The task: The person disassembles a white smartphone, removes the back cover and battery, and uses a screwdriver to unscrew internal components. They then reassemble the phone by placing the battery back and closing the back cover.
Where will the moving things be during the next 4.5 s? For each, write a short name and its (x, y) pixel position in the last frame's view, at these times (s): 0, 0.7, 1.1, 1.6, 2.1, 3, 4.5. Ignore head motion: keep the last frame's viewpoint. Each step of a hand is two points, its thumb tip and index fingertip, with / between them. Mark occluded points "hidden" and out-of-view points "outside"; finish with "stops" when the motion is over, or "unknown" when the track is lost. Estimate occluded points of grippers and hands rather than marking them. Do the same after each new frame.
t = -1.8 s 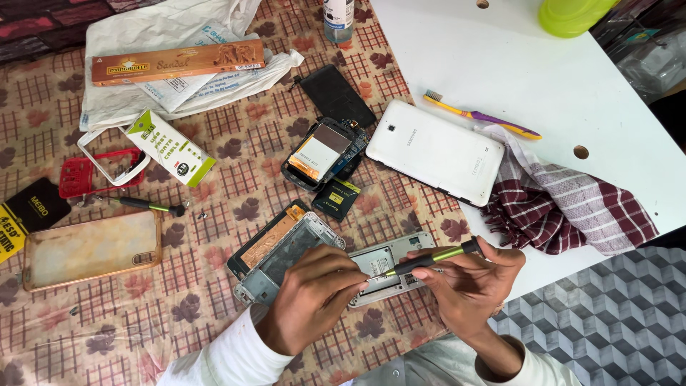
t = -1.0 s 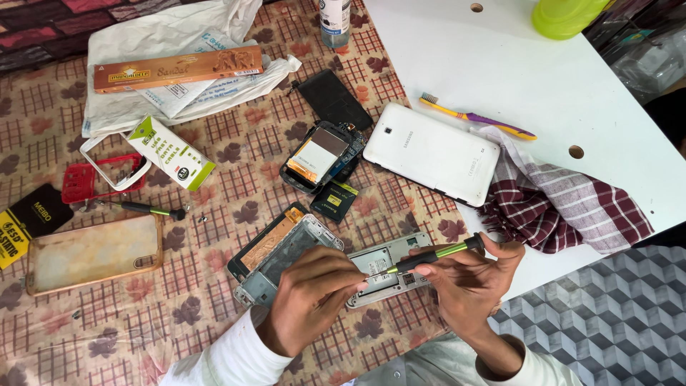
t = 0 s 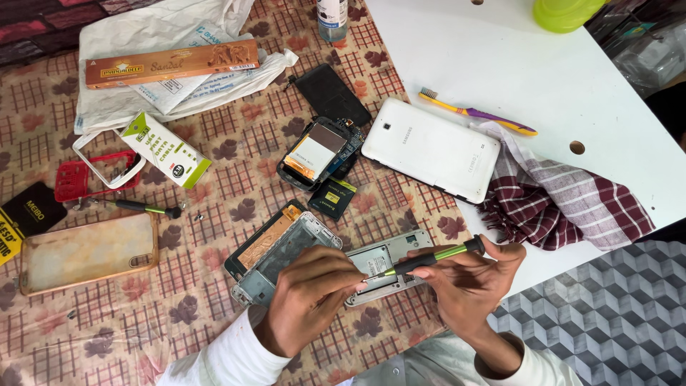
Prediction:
black and green precision screwdriver: (431, 257) (430, 262) (430, 260) (434, 257) (432, 257) (408, 273) (365, 306)
left hand: (360, 287)/(362, 275) (362, 288)/(362, 279) (362, 289)/(362, 276) (363, 286)/(361, 273) (361, 285)/(362, 273) (357, 329)/(366, 252) (351, 318)/(357, 253)
right hand: (424, 268)/(480, 237) (423, 272)/(479, 243) (422, 271)/(481, 242) (425, 267)/(484, 239) (424, 268)/(482, 238) (404, 285)/(442, 252) (359, 313)/(368, 306)

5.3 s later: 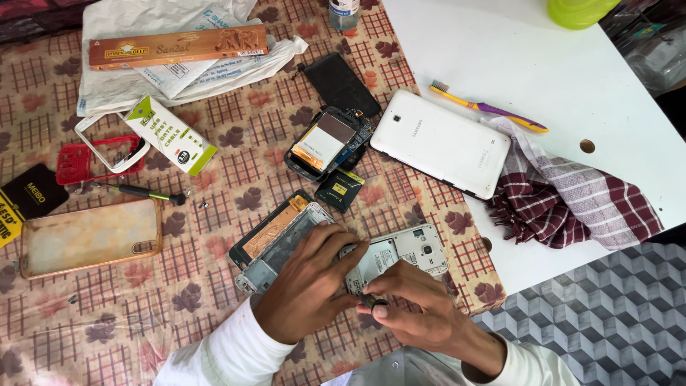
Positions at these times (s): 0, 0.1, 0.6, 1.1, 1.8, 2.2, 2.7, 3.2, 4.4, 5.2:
black and green precision screwdriver: (372, 302) (371, 301) (373, 294) (372, 307) (372, 307) (371, 302) (375, 289) (375, 285) (484, 203) (441, 220)
left hand: (356, 309)/(365, 244) (356, 308)/(364, 244) (354, 302)/(362, 236) (357, 307)/(363, 236) (356, 307)/(363, 240) (353, 304)/(364, 241) (355, 300)/(365, 239) (353, 299)/(366, 239) (364, 306)/(369, 242) (285, 228)/(277, 198)
right hand: (361, 312)/(375, 308) (354, 314)/(369, 308) (356, 305)/(382, 293) (363, 304)/(371, 305) (361, 303)/(371, 305) (359, 301)/(370, 294) (354, 299)/(381, 284) (355, 300)/(385, 273) (475, 234)/(487, 166) (450, 230)/(460, 216)

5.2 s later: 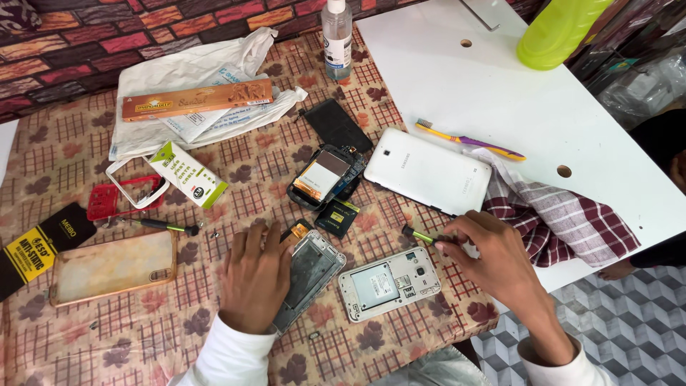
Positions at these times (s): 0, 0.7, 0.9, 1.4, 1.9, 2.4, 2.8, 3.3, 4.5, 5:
black and green precision screwdriver: (431, 239) (426, 239) (426, 239) (426, 239) (426, 239) (426, 242) (425, 244) (417, 239) (259, 225) (256, 224)
left hand: (287, 251)/(279, 223) (240, 242)/(241, 212) (224, 244)/(223, 209) (256, 253)/(253, 233) (257, 251)/(250, 245) (249, 249)/(251, 236) (248, 250)/(253, 238) (244, 254)/(253, 233) (232, 254)/(227, 227) (230, 255)/(228, 227)
right hand: (440, 248)/(447, 234) (312, 241)/(288, 227) (304, 244)/(295, 238) (305, 237)/(289, 234) (321, 240)/(307, 242) (366, 231)/(361, 228) (428, 238)/(424, 228) (417, 243)/(416, 235) (265, 215)/(250, 200) (263, 213)/(251, 199)

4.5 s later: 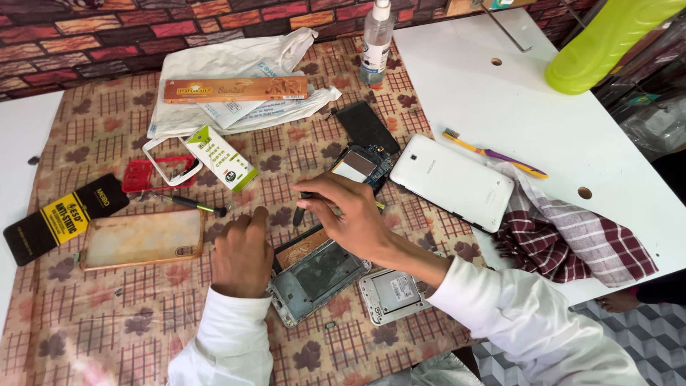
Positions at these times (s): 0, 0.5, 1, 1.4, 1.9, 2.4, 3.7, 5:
black and green precision screwdriver: (300, 210) (295, 209) (363, 206) (424, 231) (423, 236) (420, 236) (421, 239) (434, 236)
left hand: (263, 238)/(262, 211) (262, 239)/(263, 211) (298, 223)/(305, 206) (384, 272)/(379, 251) (381, 269)/(372, 256) (381, 269)/(373, 258) (375, 268)/(375, 262) (384, 308)/(385, 259)
right hand: (305, 201)/(294, 185) (302, 199)/(294, 184) (393, 188)/(394, 168) (451, 221)/(457, 204) (448, 225)/(453, 208) (445, 225)/(450, 209) (426, 243)/(456, 203) (422, 250)/(465, 204)

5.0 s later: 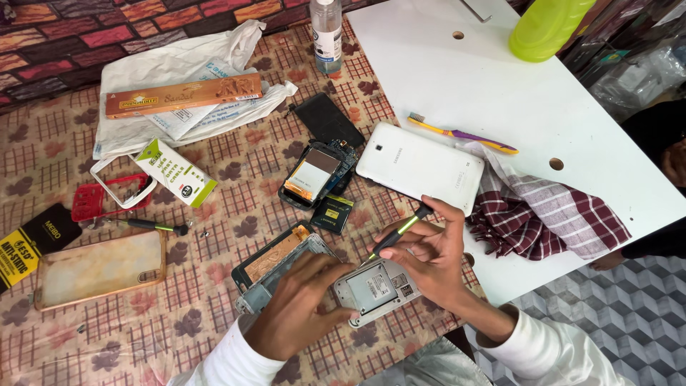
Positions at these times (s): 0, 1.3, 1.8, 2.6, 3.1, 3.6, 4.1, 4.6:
black and green precision screwdriver: (394, 236) (355, 268) (343, 277) (344, 274) stops
left hand: (354, 315)/(350, 265) (344, 334)/(343, 280) (343, 329)/(342, 272) (338, 317)/(339, 273) (336, 314)/(338, 279) stops
right hand: (386, 251)/(422, 200) (355, 285)/(366, 255) (339, 294)/(343, 271) (342, 295)/(350, 274) (342, 293)/(348, 265) (341, 290)/(352, 256) (342, 292)/(350, 267) (339, 291)/(351, 259)

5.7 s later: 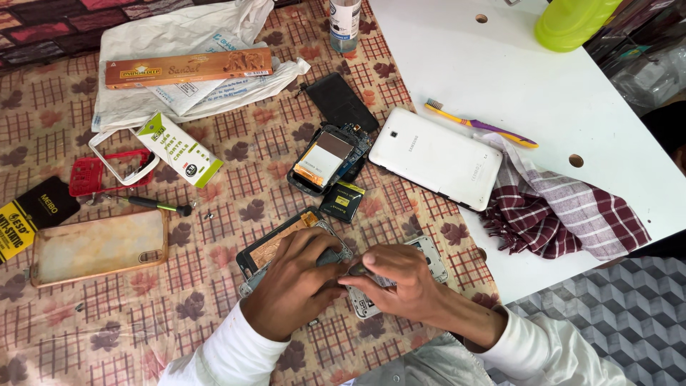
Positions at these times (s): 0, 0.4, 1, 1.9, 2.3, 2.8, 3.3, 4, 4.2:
black and green precision screwdriver: (360, 266) (360, 270) (389, 244) (457, 202) (450, 213) (457, 220) stops
left hand: (339, 299)/(346, 270) (340, 297)/(346, 269) (343, 301)/(345, 273) (342, 299)/(345, 261) (335, 283)/(329, 220) (282, 235)/(274, 210) (281, 243)/(271, 229) (346, 259)/(338, 237) (373, 289)/(375, 265)
right hand: (340, 284)/(357, 256) (340, 283)/(353, 261) (372, 258)/(399, 230) (471, 236)/(427, 193) (460, 238)/(431, 200) (417, 312)/(385, 262) (415, 304)/(381, 252) (407, 279)/(381, 244) (395, 271)/(380, 228)

